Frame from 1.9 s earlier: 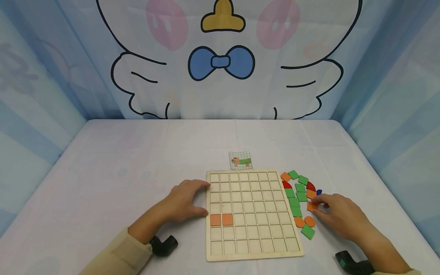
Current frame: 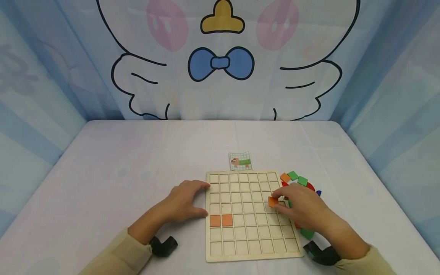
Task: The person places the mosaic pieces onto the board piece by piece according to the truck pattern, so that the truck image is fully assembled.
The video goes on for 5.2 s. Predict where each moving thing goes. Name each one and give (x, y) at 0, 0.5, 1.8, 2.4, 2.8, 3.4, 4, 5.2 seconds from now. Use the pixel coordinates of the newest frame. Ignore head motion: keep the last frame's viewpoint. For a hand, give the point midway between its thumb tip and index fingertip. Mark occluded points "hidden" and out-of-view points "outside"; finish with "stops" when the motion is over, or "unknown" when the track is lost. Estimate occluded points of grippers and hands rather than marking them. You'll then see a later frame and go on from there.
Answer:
orange square tile: (274, 202) (257, 206) (241, 218) stops
right hand: (272, 202) (256, 205) (240, 217) (239, 218) (239, 218) (239, 218) (239, 218) (253, 208)

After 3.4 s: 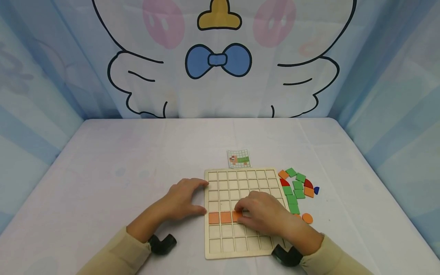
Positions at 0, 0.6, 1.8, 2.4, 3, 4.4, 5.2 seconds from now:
right hand: (238, 215) (237, 216) (252, 205) (290, 189) (305, 189) (309, 191) (307, 192)

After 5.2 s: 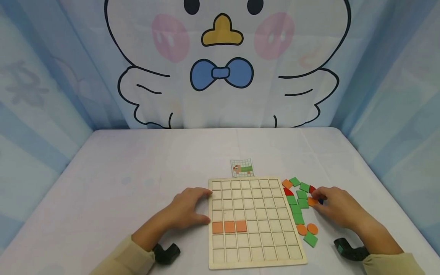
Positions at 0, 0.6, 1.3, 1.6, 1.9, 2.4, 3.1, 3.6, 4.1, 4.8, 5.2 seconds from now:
orange square tile: (313, 202) (311, 200) (281, 196) (269, 197) (259, 200) (247, 207) (241, 213) stops
right hand: (311, 201) (309, 199) (281, 195) (269, 196) (260, 199) (248, 205) (242, 211) (242, 211) (241, 211) (242, 210) (256, 202)

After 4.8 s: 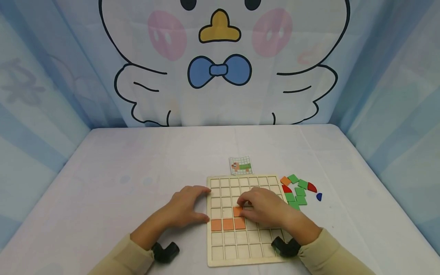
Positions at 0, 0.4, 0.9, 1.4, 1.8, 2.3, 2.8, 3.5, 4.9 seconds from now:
orange square tile: (285, 180) (285, 180) (285, 180) (285, 180) (285, 181) (285, 181) (284, 179) (285, 178) (249, 191)
right hand: (240, 208) (254, 200) (277, 190) (287, 183) (287, 182) (285, 180) (282, 178) (285, 176) (252, 191)

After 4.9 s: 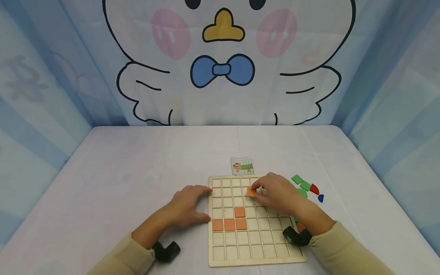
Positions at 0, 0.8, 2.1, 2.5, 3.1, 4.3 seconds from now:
orange square tile: (252, 192) (241, 198) (238, 200) stops
right hand: (254, 191) (242, 197) (240, 200) (240, 200) (240, 199) (290, 183)

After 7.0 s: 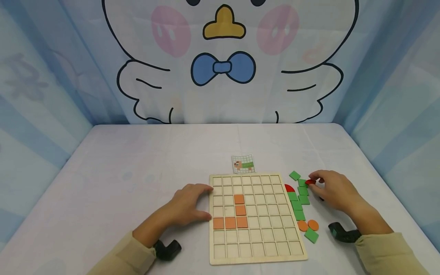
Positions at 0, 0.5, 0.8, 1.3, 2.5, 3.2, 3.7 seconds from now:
red quarter-circle tile: (310, 182) (294, 181) (282, 180) (258, 185) (228, 200) stops
right hand: (309, 182) (294, 181) (282, 180) (259, 184) (230, 198) stops

